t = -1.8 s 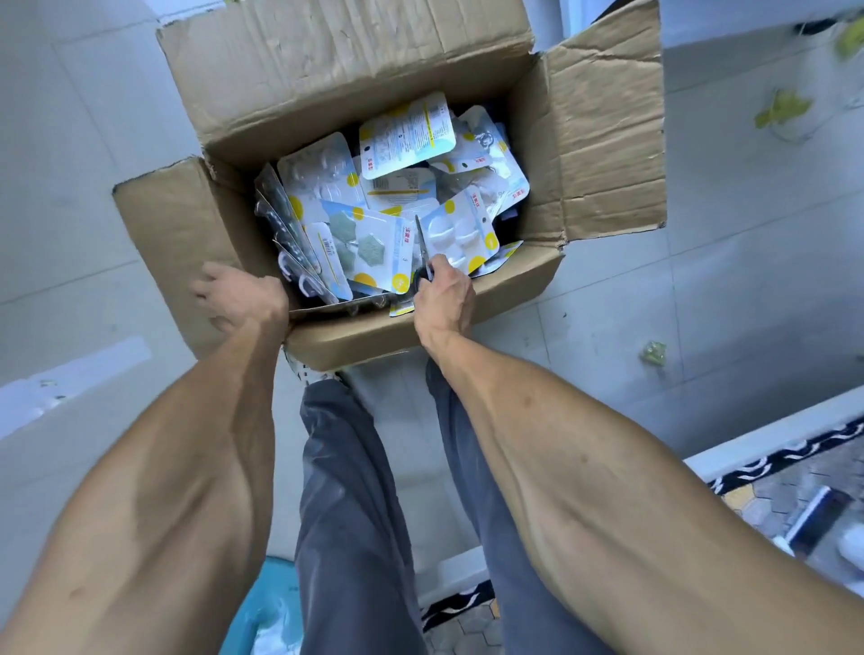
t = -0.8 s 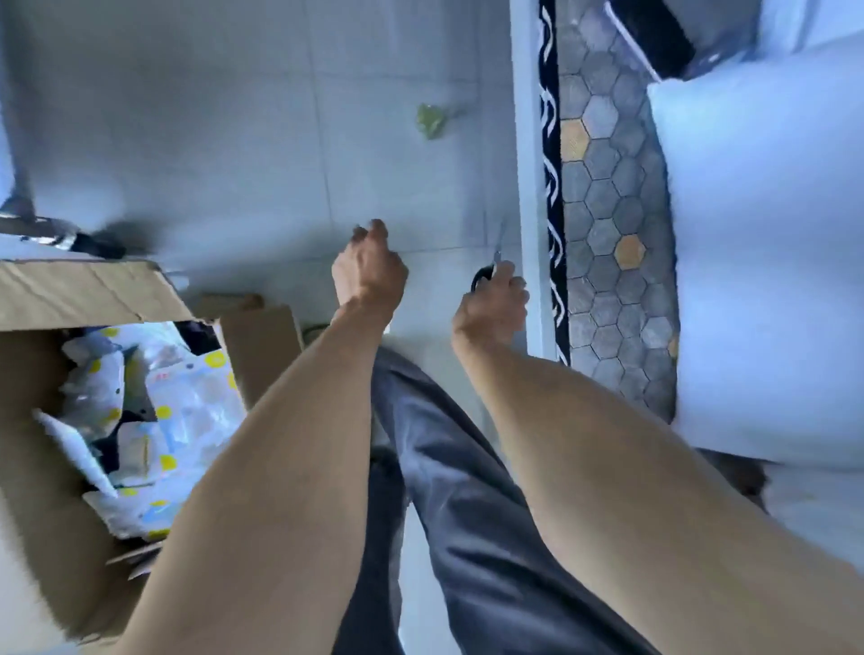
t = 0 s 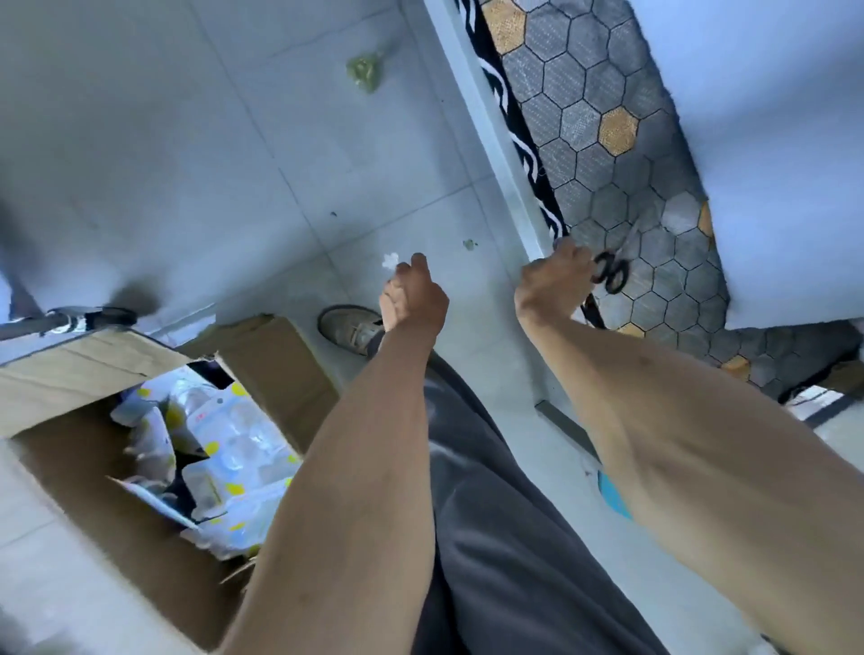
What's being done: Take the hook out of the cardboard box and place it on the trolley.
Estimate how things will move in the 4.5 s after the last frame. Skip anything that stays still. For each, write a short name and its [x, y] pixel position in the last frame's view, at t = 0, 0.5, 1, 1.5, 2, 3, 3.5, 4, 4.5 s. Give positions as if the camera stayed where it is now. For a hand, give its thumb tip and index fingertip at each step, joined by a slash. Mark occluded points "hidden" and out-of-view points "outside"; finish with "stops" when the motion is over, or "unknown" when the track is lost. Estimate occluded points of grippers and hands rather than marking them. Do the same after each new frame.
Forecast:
pack of green hexagonal hooks: [243, 527] [243, 527] [243, 527] [253, 525] [256, 520] [244, 517] [228, 512] [204, 546] outside
pack of white hooks: [240, 435] [240, 435] [240, 435] [224, 442] [225, 443] [237, 427] [229, 431] [203, 455] outside
left hand: [414, 290]/[417, 269] [215, 387]/[224, 385] [252, 535]/[257, 533] [269, 525]/[281, 521] [267, 533]/[262, 527] [258, 529]/[254, 528] [242, 515]/[250, 513] [218, 551]/[234, 545] outside
right hand: [548, 267]/[559, 252] [259, 334]/[259, 331] [224, 463]/[218, 459] [216, 460]/[222, 449] [237, 458]/[222, 457] [213, 426]/[217, 413] [224, 430]/[223, 428] [199, 456]/[195, 440] outside

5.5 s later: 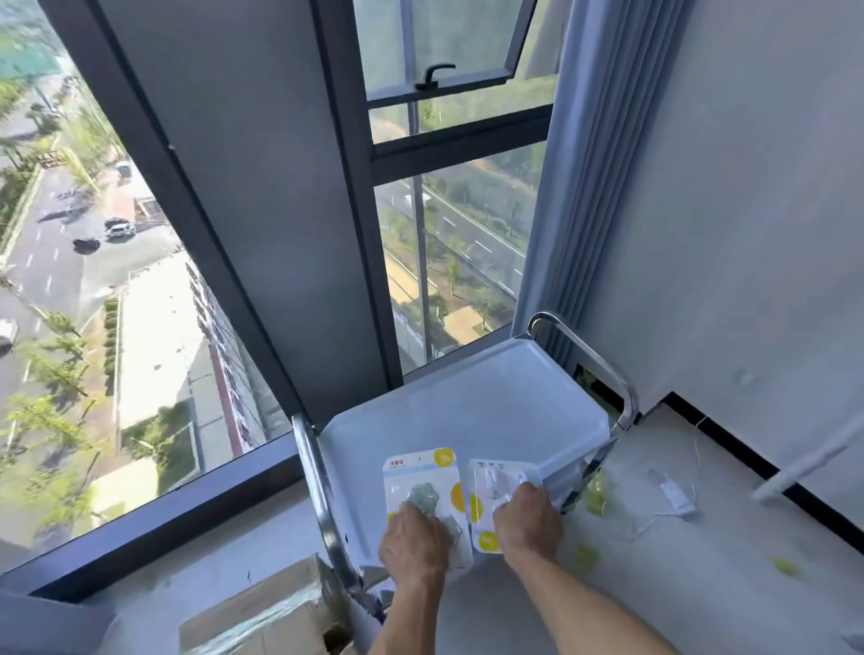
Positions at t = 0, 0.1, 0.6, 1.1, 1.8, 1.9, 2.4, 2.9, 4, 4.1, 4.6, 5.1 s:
pack of green hexagonal hooks: [425, 502] [430, 493] [386, 451] [366, 437] stops
pack of white hooks: [502, 500] [504, 490] [452, 439] [416, 416] stops
left hand: [422, 514]/[421, 524] [429, 500]/[427, 508] [388, 449]/[386, 456] [367, 437]/[366, 442] [365, 437]/[364, 442] [366, 435]/[361, 441] [335, 428]/[337, 424] [230, 628]/[211, 629] outside outside outside outside
right hand: [518, 503]/[519, 497] [521, 490]/[523, 485] [461, 428]/[463, 427] [423, 408]/[424, 407] [417, 415]/[418, 414] [414, 414]/[419, 411] [395, 419]/[400, 411] [311, 540]/[308, 531] outside outside outside outside

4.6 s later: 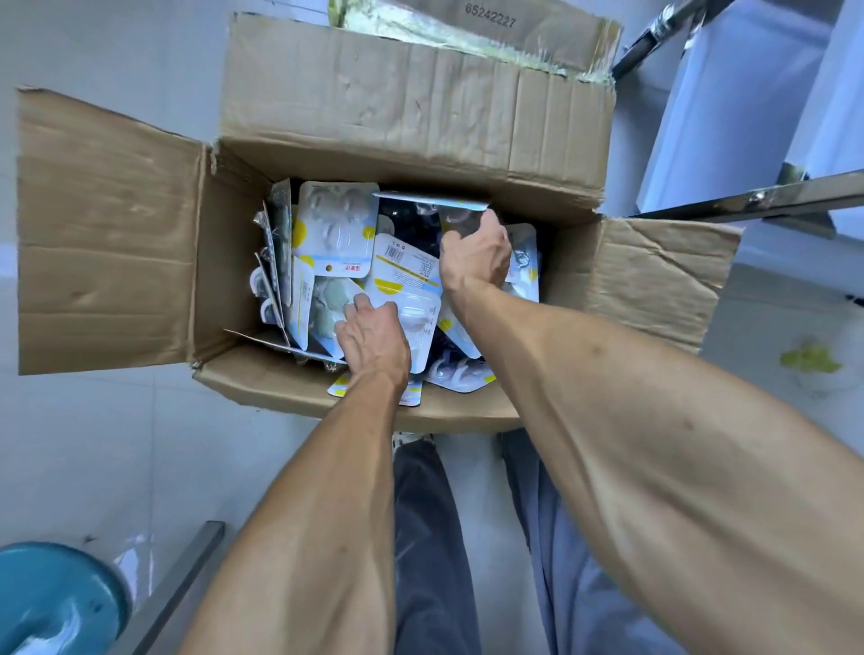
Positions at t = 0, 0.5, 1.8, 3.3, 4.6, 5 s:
pack of white hooks: [409, 321] [413, 329] [405, 331] [479, 187] outside outside
pack of white oval hooks: [435, 201] [460, 195] [484, 298] [715, 206] outside outside
left hand: [375, 331]/[387, 320] [382, 338]/[389, 328] [365, 307]/[358, 323] [465, 194]/[426, 228] unknown
right hand: [456, 230]/[471, 221] [489, 219]/[483, 225] [516, 300]/[508, 292] [765, 249]/[741, 248] outside outside

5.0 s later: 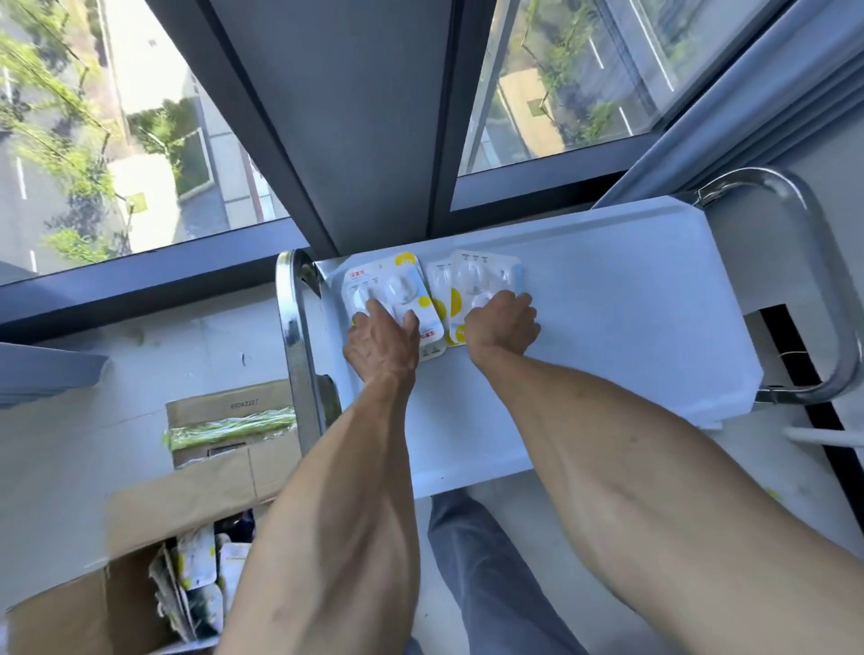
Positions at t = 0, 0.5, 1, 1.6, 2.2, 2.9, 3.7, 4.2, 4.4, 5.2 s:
pack of white oval hooks: [486, 286] [503, 304] stops
pack of blue flower hooks: [249, 554] [249, 554] [249, 554] [249, 554] [250, 557] [239, 566] [258, 565] [247, 574] [248, 573] [171, 601]
pack of white oval hooks: [283, 513] [283, 513] [283, 513] [283, 513] [278, 517] [285, 559] [298, 552] [296, 565] [289, 570] [233, 595]
left hand: [402, 311]/[378, 316] [321, 395]/[327, 386] outside/[126, 651] [231, 639]/[229, 634] [268, 586]/[240, 588] [223, 604]/[203, 593] [259, 576]/[253, 587] [239, 581]/[238, 590] [238, 580]/[239, 583] [171, 627]/[170, 634]
right hand: [488, 309]/[503, 304] [424, 396]/[442, 377] [215, 625]/[228, 602] [296, 601]/[302, 591] [279, 542]/[285, 520] [288, 573]/[288, 571] [303, 547]/[316, 549] [314, 561]/[308, 545] [312, 561]/[309, 555] [247, 602]/[257, 597]

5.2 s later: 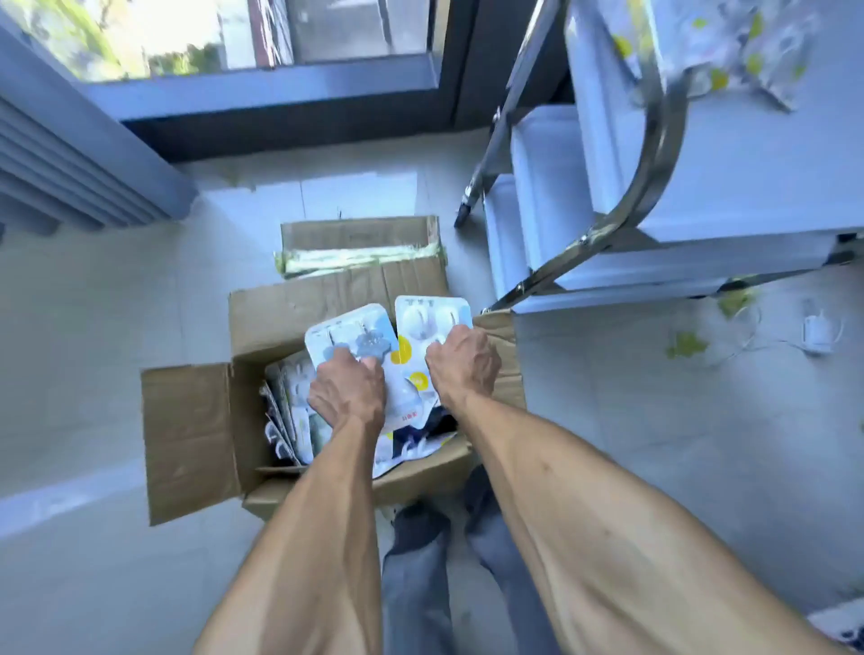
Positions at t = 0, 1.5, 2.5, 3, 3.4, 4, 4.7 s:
pack of blue flower hooks: [352, 344] [683, 150] [682, 160] stops
pack of white oval hooks: [432, 338] [788, 144] [773, 154] stops
pack of white hooks: [409, 398] [409, 398] [409, 398] [409, 398] [360, 420] [349, 383] [331, 330]
pack of white hooks: [407, 369] [407, 369] [407, 369] [407, 369] [403, 376] [419, 399] [437, 333]
left hand: [360, 363]/[356, 372] [692, 141]/[677, 144] [420, 238]/[418, 242] [348, 439]/[348, 438] [361, 421]/[360, 429] [354, 386]/[354, 402] [329, 332]/[325, 336]
right hand: [447, 348]/[450, 350] [800, 151]/[798, 151] [589, 237]/[583, 229] [418, 399]/[419, 395] [402, 380]/[405, 373] [426, 399]/[415, 396] [451, 332]/[456, 332]

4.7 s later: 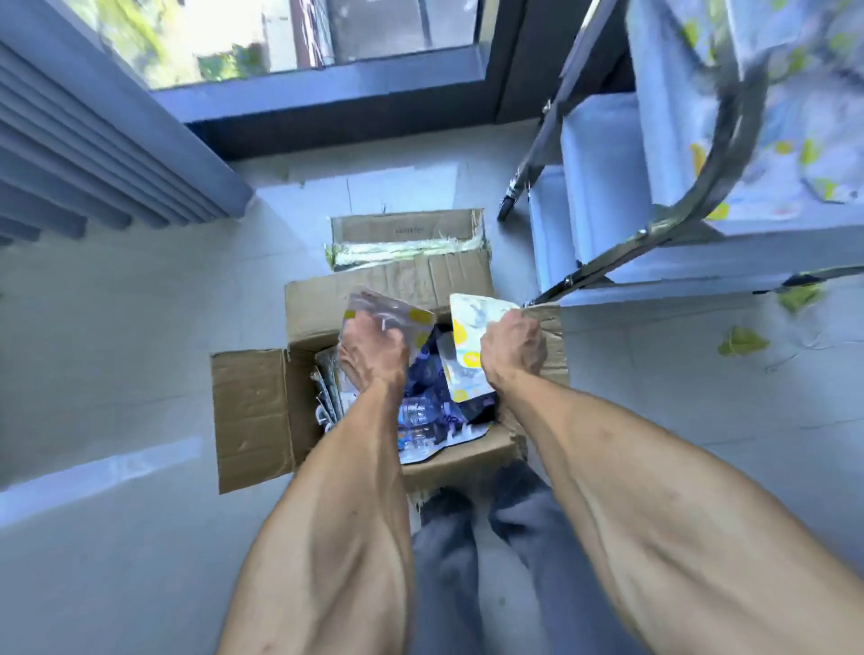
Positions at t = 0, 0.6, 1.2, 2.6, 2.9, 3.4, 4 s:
pack of white hooks: [391, 324] outside outside outside outside hidden hidden
pack of white hooks: [483, 328] outside outside outside outside hidden hidden
left hand: [385, 326]/[380, 329] outside outside outside/[852, 40] [554, 230]/[549, 232] [407, 417]/[403, 412] [366, 409]/[349, 407]
right hand: [501, 328]/[506, 328] outside outside outside [690, 220]/[674, 214] [486, 388]/[485, 379] [470, 376]/[481, 353]

